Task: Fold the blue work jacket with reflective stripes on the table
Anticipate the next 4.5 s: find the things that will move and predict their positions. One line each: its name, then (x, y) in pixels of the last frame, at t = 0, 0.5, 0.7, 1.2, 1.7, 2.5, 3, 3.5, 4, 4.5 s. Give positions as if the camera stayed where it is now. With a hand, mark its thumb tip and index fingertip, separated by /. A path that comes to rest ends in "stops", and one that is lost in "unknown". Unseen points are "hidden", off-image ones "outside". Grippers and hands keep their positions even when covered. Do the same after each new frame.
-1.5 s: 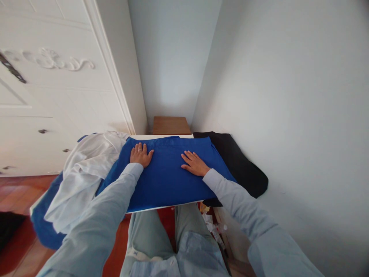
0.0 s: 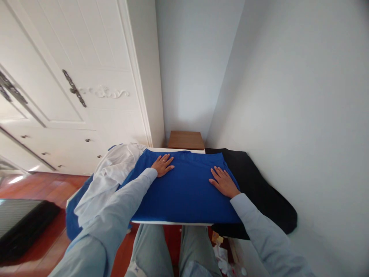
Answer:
blue work jacket: (182, 185) (182, 185) (182, 185) (182, 185) (182, 185) (182, 185) (182, 185) (176, 191) (173, 190) (174, 188)
left hand: (173, 166)/(173, 158) (156, 161)/(151, 154) (163, 158)/(157, 151) (194, 174)/(196, 164) (184, 162)/(185, 154) (189, 190)/(188, 174) (129, 204)/(124, 192) (112, 219)/(111, 220) (112, 217)/(110, 220) (130, 212)/(130, 216)

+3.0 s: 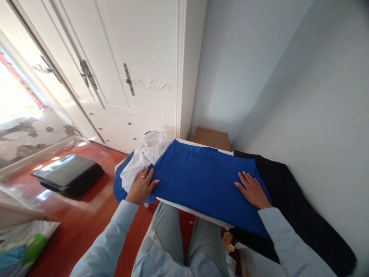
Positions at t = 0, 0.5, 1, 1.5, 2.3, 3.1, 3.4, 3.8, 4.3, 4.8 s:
left hand: (158, 181)/(154, 170) (145, 189)/(143, 190) (145, 187)/(143, 189) (158, 188)/(157, 191) (168, 192)/(165, 196) (168, 193)/(165, 196) (167, 193)/(165, 196) (170, 196)/(172, 200) (174, 199)/(173, 201) (175, 199)/(174, 201)
right hand: (236, 183)/(238, 174) (237, 184)/(239, 175) (237, 183)/(239, 174) (236, 183)/(238, 174) (236, 183)/(238, 174) (177, 183)/(179, 172) (183, 186)/(184, 175) (192, 192)/(193, 180) (215, 206)/(214, 191) (221, 214)/(217, 203)

